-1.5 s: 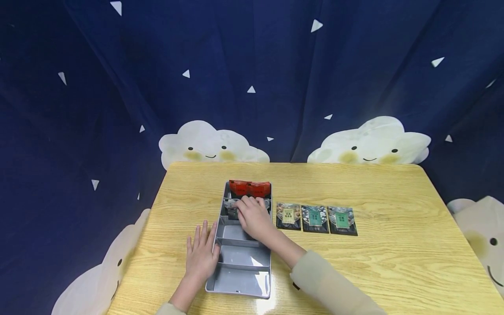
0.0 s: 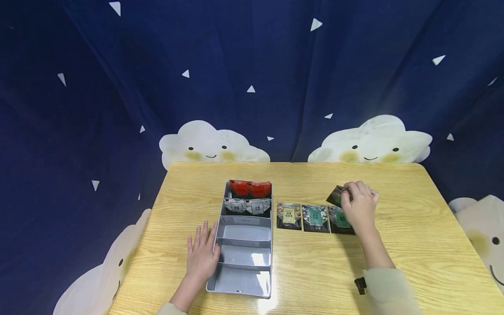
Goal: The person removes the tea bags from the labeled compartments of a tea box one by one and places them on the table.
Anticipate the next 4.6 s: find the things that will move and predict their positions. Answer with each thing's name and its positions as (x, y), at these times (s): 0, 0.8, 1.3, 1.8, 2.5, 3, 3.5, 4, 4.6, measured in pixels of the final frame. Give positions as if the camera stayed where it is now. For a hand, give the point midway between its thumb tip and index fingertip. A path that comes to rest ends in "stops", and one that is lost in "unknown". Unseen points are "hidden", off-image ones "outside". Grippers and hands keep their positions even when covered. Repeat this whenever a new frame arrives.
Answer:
green tea bag: (338, 196) (372, 224) (367, 221) (363, 220) (363, 221) (372, 223) stops
right hand: (347, 190) (380, 211) (371, 210) (367, 210) (367, 205) (340, 195) (299, 188) (267, 192) (255, 200)

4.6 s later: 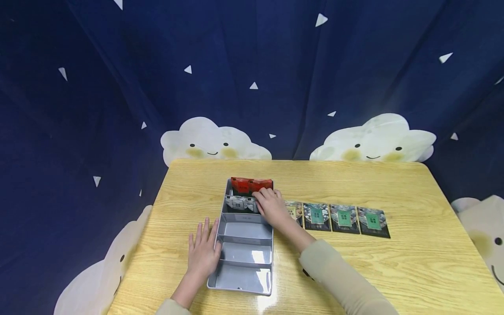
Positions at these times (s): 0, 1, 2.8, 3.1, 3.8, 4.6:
white tea bag: (254, 206) (255, 206) (288, 241) (287, 246) (286, 245) (286, 242)
right hand: (256, 198) (257, 200) (290, 227) (288, 232) (289, 229) (279, 207)

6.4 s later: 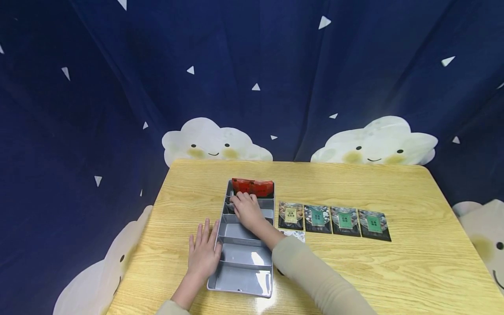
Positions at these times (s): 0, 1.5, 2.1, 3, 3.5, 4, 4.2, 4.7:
white tea bag: (232, 207) (255, 196) (295, 207) (321, 246) (316, 250) stops
right hand: (235, 203) (261, 187) (303, 196) (325, 232) (318, 235) (317, 235) (317, 234) (312, 220)

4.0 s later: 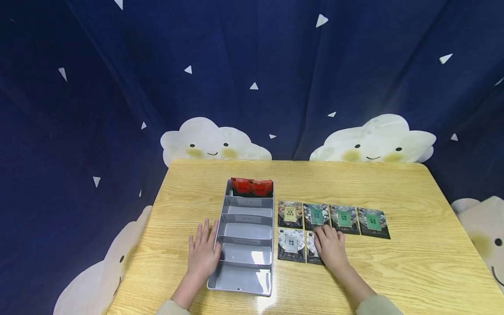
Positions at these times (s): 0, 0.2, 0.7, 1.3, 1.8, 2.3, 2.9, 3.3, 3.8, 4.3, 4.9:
red tea bag: (262, 187) (262, 187) (262, 187) (262, 187) (262, 187) (256, 188) (256, 188) (257, 187) (267, 183) (298, 195) (334, 219)
right hand: (316, 233) (316, 233) (312, 219) (281, 190) (263, 183) (260, 185) (260, 188) (260, 185) (275, 179) (305, 190) (341, 214)

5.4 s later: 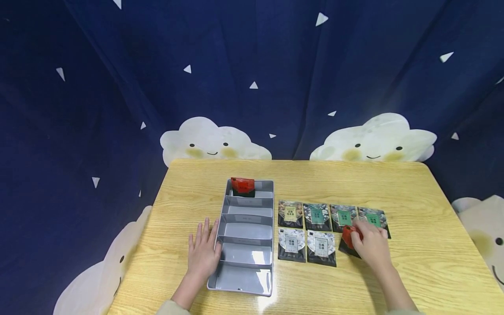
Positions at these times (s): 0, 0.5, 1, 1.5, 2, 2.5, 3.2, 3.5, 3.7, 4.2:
right hand: (354, 229) (351, 236) (347, 238) (348, 237) (342, 224) (308, 197) (257, 180) (246, 182) (242, 182) (239, 188)

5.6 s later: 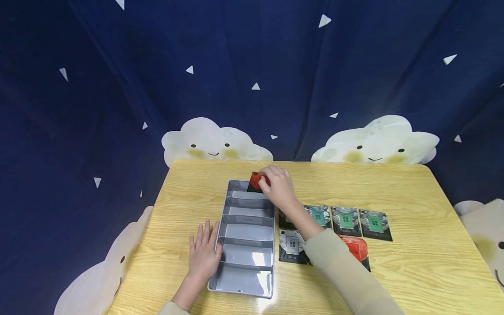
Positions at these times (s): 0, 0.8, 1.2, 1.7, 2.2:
red tea bag: (257, 183) (338, 198) (365, 217) (387, 244) (385, 257)
right hand: (264, 175) (347, 191) (374, 210) (395, 235) (389, 246)

